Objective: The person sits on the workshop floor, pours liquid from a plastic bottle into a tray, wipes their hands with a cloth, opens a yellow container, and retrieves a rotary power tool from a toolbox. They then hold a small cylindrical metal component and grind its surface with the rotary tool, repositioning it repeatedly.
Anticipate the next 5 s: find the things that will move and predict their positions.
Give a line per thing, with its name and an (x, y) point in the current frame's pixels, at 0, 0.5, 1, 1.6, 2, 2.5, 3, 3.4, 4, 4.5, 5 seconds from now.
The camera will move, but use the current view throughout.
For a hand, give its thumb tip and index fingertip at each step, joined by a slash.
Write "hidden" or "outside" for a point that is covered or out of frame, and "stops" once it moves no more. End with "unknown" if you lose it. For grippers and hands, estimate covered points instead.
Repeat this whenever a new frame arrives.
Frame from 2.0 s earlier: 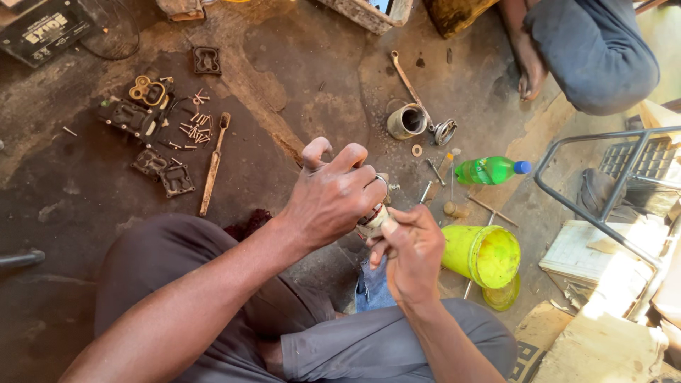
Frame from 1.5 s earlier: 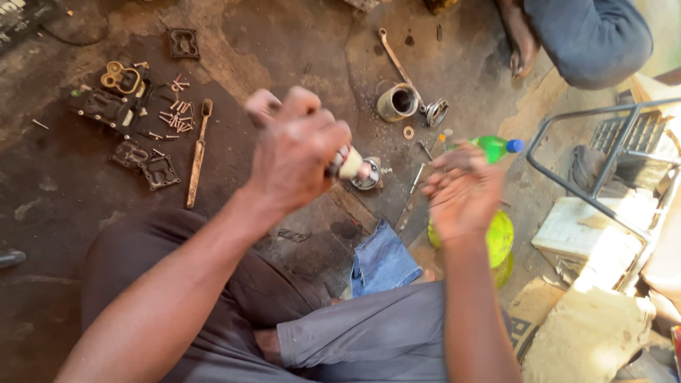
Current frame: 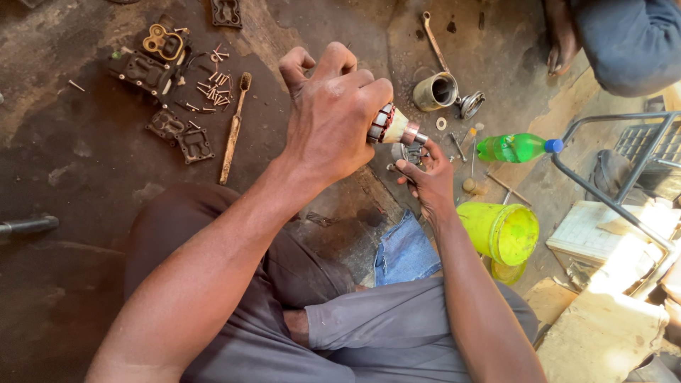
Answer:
cylindrical motor armature: (387, 123) (380, 128) (377, 128) (375, 129) (370, 149) (374, 155) (378, 158) (379, 160) (396, 170) stops
small strip of sandpaper: (427, 210) (427, 210) (427, 210) (427, 210) (427, 210) (412, 205) (405, 172) (408, 172) (414, 183) stops
round metal motor end cap with wires: (408, 154) (403, 157) (394, 163) (405, 180) stops
left hand: (368, 121)/(376, 110) (365, 124)/(370, 115) (365, 123)/(369, 114) (358, 134)/(367, 119) (367, 150)/(361, 136) (360, 155)/(367, 143) (368, 141)/(366, 142) (358, 156)/(362, 151) (389, 149)/(382, 154) (396, 147)/(387, 155) (399, 147)/(390, 154)
right hand: (399, 164)/(411, 139) (386, 172)/(405, 140) (395, 179)/(379, 143) (427, 165)/(442, 133) (454, 177)/(456, 160) (404, 192)/(416, 185) (396, 167)/(405, 150) (391, 181)/(399, 154) (401, 186)/(416, 176) (432, 166)/(414, 178) (420, 179)/(418, 174)

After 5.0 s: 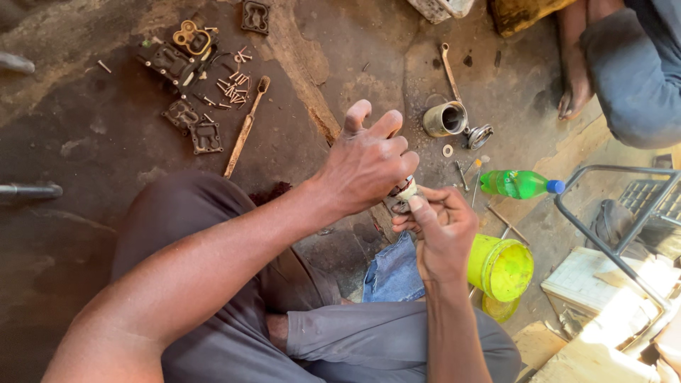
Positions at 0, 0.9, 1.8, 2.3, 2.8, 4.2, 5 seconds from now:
cylindrical motor armature: (400, 187) (398, 190) (407, 193) (412, 190) (417, 188) (405, 197) (400, 198)
small strip of sandpaper: (413, 205) (411, 205) (416, 211) (420, 208) (428, 206) (413, 215) (401, 216)
left hand: (402, 166)/(393, 172) (400, 167)/(390, 175) (408, 167)/(397, 173) (411, 163)/(400, 170) (416, 165)/(408, 170) (409, 179)/(400, 176) (407, 175)/(396, 179)
right hand: (419, 200)/(417, 196) (413, 207)/(414, 196) (426, 200)/(421, 201) (425, 205)/(429, 196) (441, 191)/(426, 197) (406, 218)/(419, 201) (415, 211)/(417, 209)

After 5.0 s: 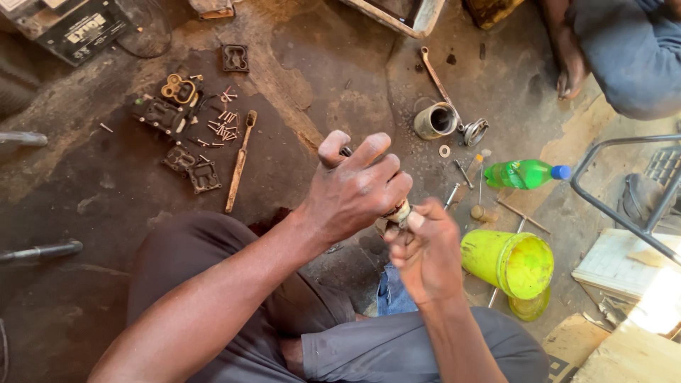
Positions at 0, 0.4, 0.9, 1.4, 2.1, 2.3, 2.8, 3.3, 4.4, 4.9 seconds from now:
left hand: (397, 185)/(385, 191) (398, 188)/(389, 194) (405, 188)/(398, 193) (402, 187)/(391, 192) (391, 188)/(385, 193) (394, 189)/(387, 192) (394, 186)/(386, 190) (397, 186)/(388, 190) (399, 191)/(388, 193) (382, 189)/(387, 191)
right hand: (413, 219)/(416, 216) (424, 212)/(415, 215) (433, 211)/(423, 228) (419, 218)/(415, 217) (409, 222)/(420, 215) (424, 200)/(413, 219) (431, 201)/(404, 207) (422, 211)/(407, 209) (424, 211)/(414, 214) (415, 204)/(403, 219)

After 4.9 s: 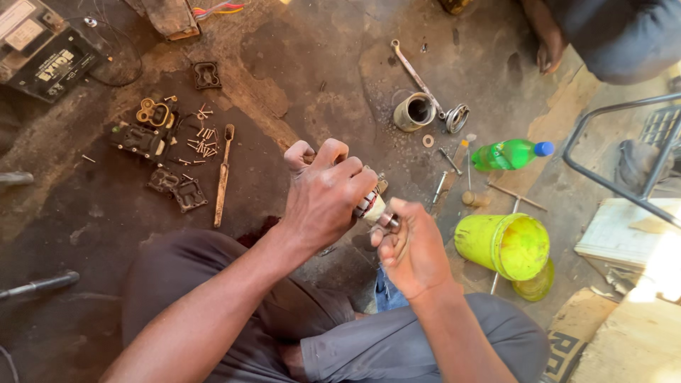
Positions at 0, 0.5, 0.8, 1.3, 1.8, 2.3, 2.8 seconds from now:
cylindrical motor armature: (369, 205) (366, 210) (372, 220) (376, 212) (378, 204) stops
small strip of sandpaper: (394, 226) (453, 196) (447, 196) (441, 197) (421, 200) (420, 198) (414, 202)
left hand: (363, 188)/(367, 189) (379, 195)/(377, 186) (374, 202)/(381, 191) (372, 208)/(384, 183) (364, 214)/(369, 183) (363, 227)/(378, 189) (361, 211)/(371, 180)
right hand: (399, 198)/(389, 214) (483, 183)/(448, 195) (477, 188)/(443, 191) (472, 187)/(439, 190) (439, 193)/(421, 195) (440, 194)/(420, 193) (432, 195)/(415, 197)

